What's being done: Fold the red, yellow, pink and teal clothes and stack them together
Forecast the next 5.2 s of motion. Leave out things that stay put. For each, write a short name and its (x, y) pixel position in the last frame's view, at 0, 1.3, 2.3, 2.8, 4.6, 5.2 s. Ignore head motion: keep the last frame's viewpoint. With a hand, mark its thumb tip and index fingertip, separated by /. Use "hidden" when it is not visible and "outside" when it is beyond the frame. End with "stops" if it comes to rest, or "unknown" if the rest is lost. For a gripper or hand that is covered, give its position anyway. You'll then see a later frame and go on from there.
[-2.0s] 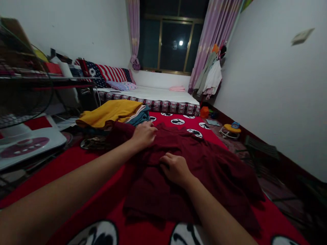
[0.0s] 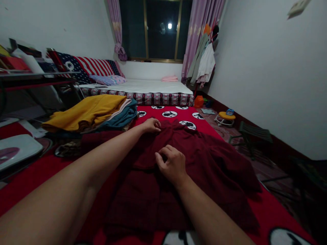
dark red sweatshirt: (179, 176) (175, 171) (175, 170) (178, 177) (179, 171) (180, 170)
left hand: (161, 132)/(159, 129) (159, 148)/(155, 138) (105, 143)/(93, 133) (129, 114)/(129, 118) (138, 156)/(138, 156) (147, 133)/(151, 132)
right hand: (157, 153)/(158, 157) (158, 141)/(156, 133) (152, 151)/(153, 145) (166, 136)/(157, 136) (177, 143)/(180, 140) (179, 140)/(177, 136)

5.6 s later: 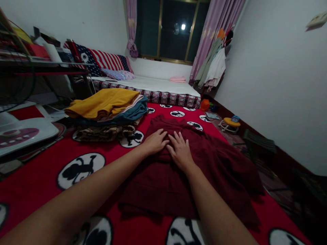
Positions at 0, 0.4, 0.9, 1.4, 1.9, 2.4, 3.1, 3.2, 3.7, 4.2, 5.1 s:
dark red sweatshirt: (185, 167) (185, 164) (186, 166) (185, 163) (187, 163) (188, 166) (174, 169) (173, 167) (174, 164) (167, 170) (170, 165)
right hand: (169, 144)/(169, 136) (170, 146)/(175, 137) (171, 146)/(170, 140) (167, 192)/(155, 195) (191, 182)/(181, 176) (243, 174)/(249, 179) (177, 142)/(175, 140) (185, 144)/(182, 143) (200, 161)/(200, 150) (157, 148)/(150, 128) (217, 200)/(205, 191)

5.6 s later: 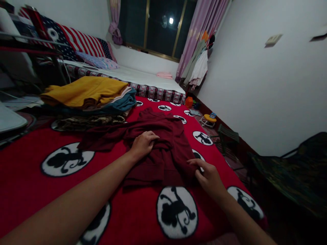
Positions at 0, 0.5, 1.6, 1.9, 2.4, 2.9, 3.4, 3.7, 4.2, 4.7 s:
dark red sweatshirt: (158, 150) (153, 148) (154, 154) (153, 153) (158, 149) (157, 148) (157, 153) (155, 154) (152, 153) (151, 150)
left hand: (154, 141)/(160, 139) (146, 127)/(151, 125) (176, 119)/(174, 118) (166, 115)/(164, 118) (167, 119)/(165, 120) (163, 115)/(162, 115) (160, 115)/(159, 115) (155, 115)/(157, 114) (150, 119)/(149, 119) (136, 113)/(136, 113)
right hand: (196, 170)/(188, 165) (182, 166)/(176, 163) (159, 150)/(160, 138) (159, 150)/(161, 138) (178, 129)/(174, 126) (176, 117)/(175, 118) (175, 118)/(175, 113) (170, 133)/(168, 125) stops

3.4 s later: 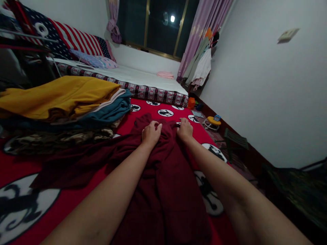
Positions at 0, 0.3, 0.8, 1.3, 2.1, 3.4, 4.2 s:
dark red sweatshirt: (156, 174) (154, 176) (150, 176) (148, 173) (151, 176) (153, 168) (153, 176)
left hand: (161, 125)/(159, 124) (155, 125)/(157, 122) (147, 131)/(146, 130) (129, 124)/(129, 123) (137, 154)/(142, 159) (166, 148)/(172, 145) (166, 146)/(167, 134)
right hand: (179, 127)/(179, 120) (172, 149)/(171, 136) (173, 147)/(173, 136) (170, 148)/(172, 137) (167, 147)/(172, 137) (182, 130)/(180, 127) (172, 136)/(172, 127)

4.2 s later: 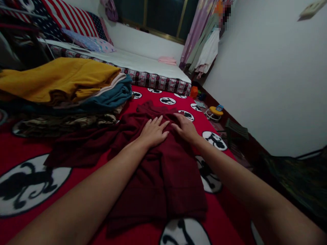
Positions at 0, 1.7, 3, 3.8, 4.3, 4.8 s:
dark red sweatshirt: (156, 160) hidden (168, 159) stops
right hand: (174, 123)/(174, 114) (189, 140)/(188, 126) (217, 133)/(223, 128) (187, 131)/(190, 121) (169, 125)/(170, 126) (212, 125)/(212, 120)

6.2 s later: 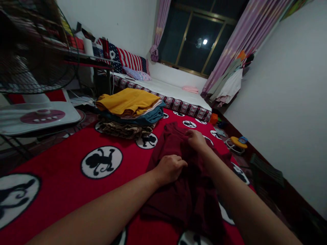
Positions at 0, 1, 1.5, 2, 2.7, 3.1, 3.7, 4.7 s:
left hand: (182, 167)/(187, 168) (167, 148)/(169, 139) (166, 150)/(167, 141) (168, 149)/(174, 142) (184, 169)/(188, 161) (177, 154)/(174, 155) (162, 146)/(166, 144) (182, 166)/(184, 154)

